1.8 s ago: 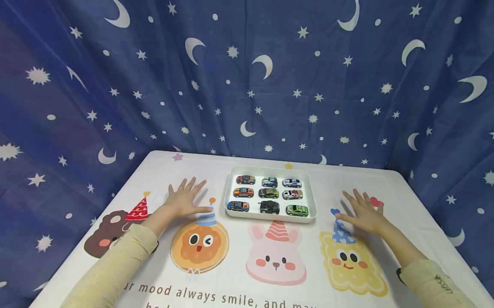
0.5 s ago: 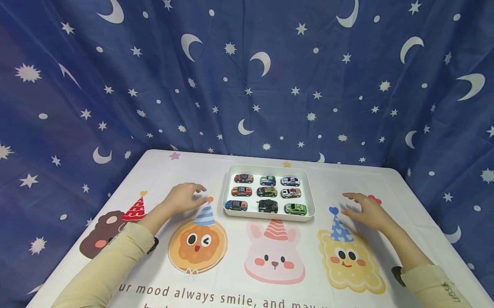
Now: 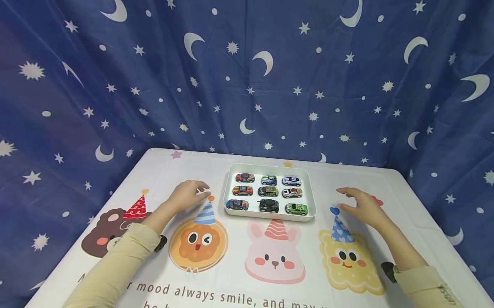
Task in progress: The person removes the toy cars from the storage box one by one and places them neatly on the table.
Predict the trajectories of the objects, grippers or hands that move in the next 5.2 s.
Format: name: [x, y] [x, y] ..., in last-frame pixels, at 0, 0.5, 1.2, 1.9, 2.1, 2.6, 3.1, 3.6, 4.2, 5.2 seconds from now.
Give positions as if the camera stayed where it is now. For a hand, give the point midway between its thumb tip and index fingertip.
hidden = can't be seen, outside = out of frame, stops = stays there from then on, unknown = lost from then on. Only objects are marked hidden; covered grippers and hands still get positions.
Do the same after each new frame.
left hand: [208, 191] [215, 189] [224, 185] stops
right hand: [337, 198] [323, 192] [301, 186] [276, 182] [271, 181] [259, 176] [249, 172] [245, 172] [246, 180] [250, 177]

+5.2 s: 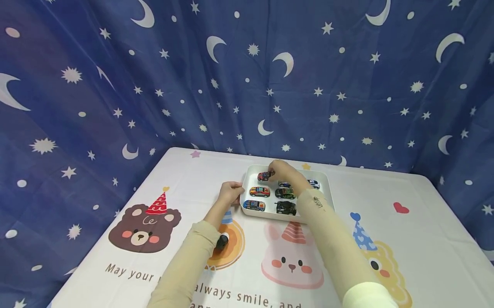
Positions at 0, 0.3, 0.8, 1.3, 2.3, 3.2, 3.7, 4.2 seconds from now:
dark red toy car: [266, 176] [267, 174] [273, 174] [282, 176] [312, 182] [342, 183] [343, 186] [343, 189]
right hand: [268, 178] [269, 178] [274, 177] [284, 178] [313, 182] [343, 184] [344, 187] [343, 188]

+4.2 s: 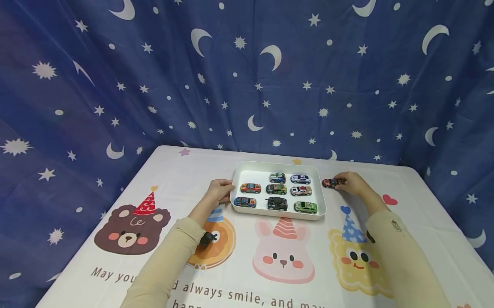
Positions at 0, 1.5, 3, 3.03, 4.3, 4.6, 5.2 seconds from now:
right hand: [334, 183] [334, 183] [313, 170] [312, 170] [264, 171] [257, 174] [248, 183]

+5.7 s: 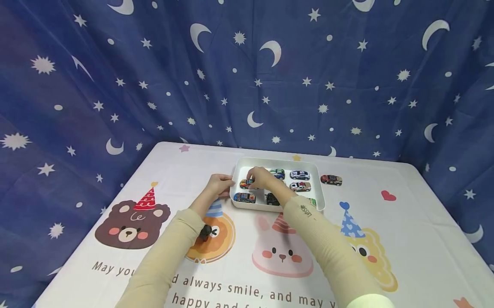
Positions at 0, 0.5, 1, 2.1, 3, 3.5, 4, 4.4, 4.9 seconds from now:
orange toy car: [249, 183] [248, 184] [248, 180] [258, 176] [270, 176] [281, 178] [293, 181] [312, 181] [330, 182]
right hand: [247, 184] [248, 185] [248, 182] [256, 177] [268, 177] [278, 180] [292, 182] [311, 182] [328, 183]

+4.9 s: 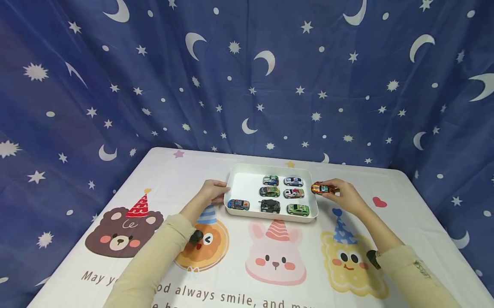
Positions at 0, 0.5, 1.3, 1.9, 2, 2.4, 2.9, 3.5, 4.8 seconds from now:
orange toy car: [323, 188] [328, 193] [327, 197] stops
right hand: [321, 189] [325, 193] [324, 198] [324, 198] [324, 198] [327, 193] [325, 186] [301, 185] [246, 197]

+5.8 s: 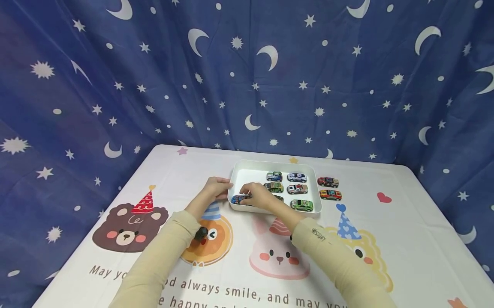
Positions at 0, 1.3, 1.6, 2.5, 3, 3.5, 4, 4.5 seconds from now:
blue toy car: [242, 199] [242, 197] [241, 195] [251, 193] [262, 197] [275, 203] [297, 206] [320, 204]
right hand: [240, 199] [240, 198] [240, 196] [248, 195] [257, 198] [272, 203] [293, 206] [317, 204]

